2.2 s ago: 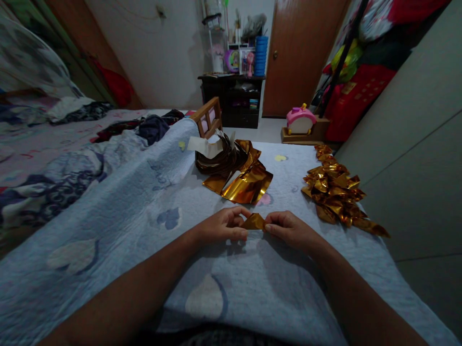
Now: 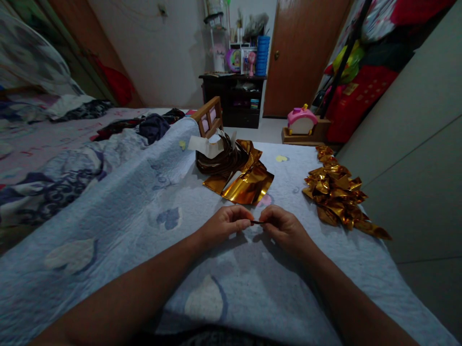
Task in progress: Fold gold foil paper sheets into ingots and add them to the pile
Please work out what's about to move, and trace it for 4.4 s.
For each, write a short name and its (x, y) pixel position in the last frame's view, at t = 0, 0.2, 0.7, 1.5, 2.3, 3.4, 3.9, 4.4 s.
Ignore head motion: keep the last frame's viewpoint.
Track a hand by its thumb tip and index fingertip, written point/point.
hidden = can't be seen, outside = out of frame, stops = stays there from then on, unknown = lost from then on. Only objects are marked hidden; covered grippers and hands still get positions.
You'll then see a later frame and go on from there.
right hand: (263, 226)/(262, 225) (266, 223)/(263, 225) (265, 225)/(258, 221) (260, 222)/(257, 222) (262, 231)/(259, 223) stops

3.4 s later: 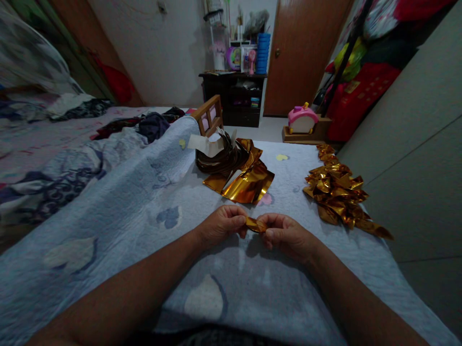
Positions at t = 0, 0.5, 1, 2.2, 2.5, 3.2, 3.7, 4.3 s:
left hand: (247, 220)/(248, 225) (246, 223)/(247, 225) (248, 227)/(247, 228) (249, 232)/(246, 229) (248, 230)/(246, 229) stops

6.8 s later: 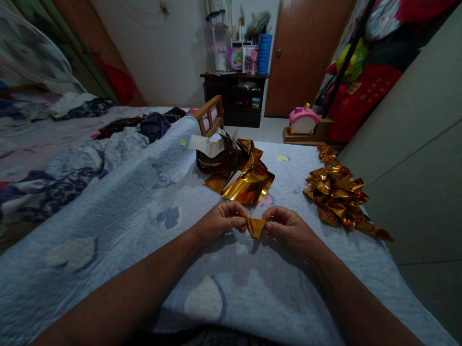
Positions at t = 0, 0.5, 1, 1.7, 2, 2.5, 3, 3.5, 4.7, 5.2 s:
small folded gold foil ingot: (255, 227) (260, 222) (261, 223) (307, 191) (345, 189) hidden hidden hidden hidden hidden
left hand: (248, 223)/(246, 220) (250, 228)/(254, 232) (251, 228)/(256, 232) (249, 226)/(256, 224) (248, 227)/(256, 227) (247, 228)/(255, 229) (243, 213)/(247, 209) (245, 209)/(247, 193) (240, 199)/(245, 194) (240, 197)/(244, 195)
right hand: (264, 224)/(266, 221) (268, 213)/(269, 217) (264, 219)/(269, 221) (317, 190)/(318, 192) (358, 188)/(357, 187) (370, 192)/(371, 186) (320, 192)/(317, 190) (289, 203)/(284, 201) (284, 207)/(279, 203) (283, 207)/(278, 203)

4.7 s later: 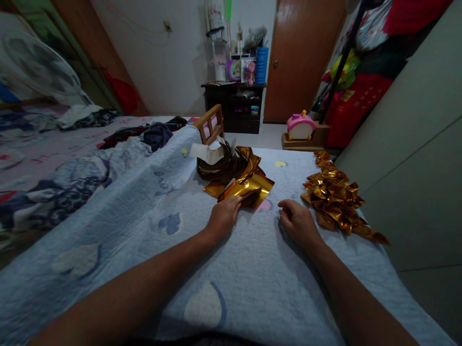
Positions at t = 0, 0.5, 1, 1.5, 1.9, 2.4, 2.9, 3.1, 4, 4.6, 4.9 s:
gold foil sheet with white back: (247, 189) (247, 189) (247, 189) (243, 188) (256, 208) (260, 227) (263, 238) (262, 239) (263, 237) (261, 237) (260, 233)
left hand: (239, 205)/(244, 200) (239, 203)/(243, 201) (238, 198)/(240, 205) (232, 198)/(232, 200) (250, 210)/(252, 199) (255, 223)/(250, 199) (252, 234)/(263, 213) (252, 234)/(261, 224) (247, 236)/(253, 238) (253, 232)/(252, 238) (251, 228)/(250, 229)
right hand: (282, 212)/(277, 209) (281, 212)/(276, 209) (281, 212)/(276, 209) (280, 212)/(276, 207) (265, 230)/(259, 215) (268, 232)/(262, 209) (276, 245)/(264, 236) (277, 249)/(264, 235) (271, 244)/(270, 253) (268, 232)/(267, 233) (270, 230)/(265, 218)

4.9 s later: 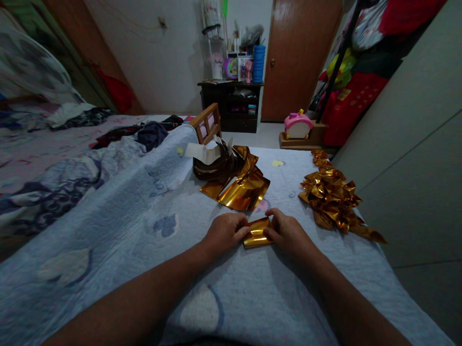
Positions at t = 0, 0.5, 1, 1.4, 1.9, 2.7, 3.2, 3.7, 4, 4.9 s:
left hand: (249, 229)/(248, 230) (247, 227)/(246, 222) (250, 224)/(252, 224) (254, 225)/(253, 226) (254, 224)/(254, 226) (253, 221)/(252, 227) stops
right hand: (268, 230)/(263, 218) (269, 229)/(263, 216) (268, 225)/(266, 207) (265, 223)/(265, 227) stops

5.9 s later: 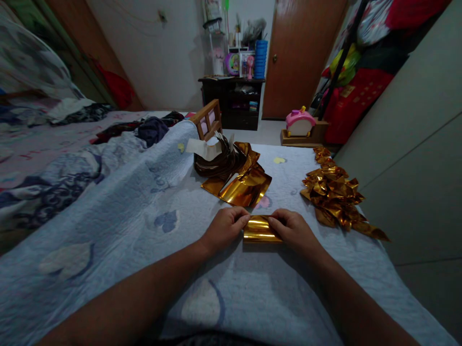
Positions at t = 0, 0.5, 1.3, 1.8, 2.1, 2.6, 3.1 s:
left hand: (250, 217)/(249, 226) (247, 224)/(243, 227) (250, 230)/(254, 236) (260, 244)/(253, 234) (257, 251)/(254, 234) (256, 256)/(253, 234) (256, 257)/(254, 233)
right hand: (269, 219)/(270, 228) (268, 224)/(271, 229) (264, 228)/(260, 234) (261, 235)/(263, 234) (260, 240)/(261, 233) (260, 245)/(263, 231) (275, 246)/(275, 223)

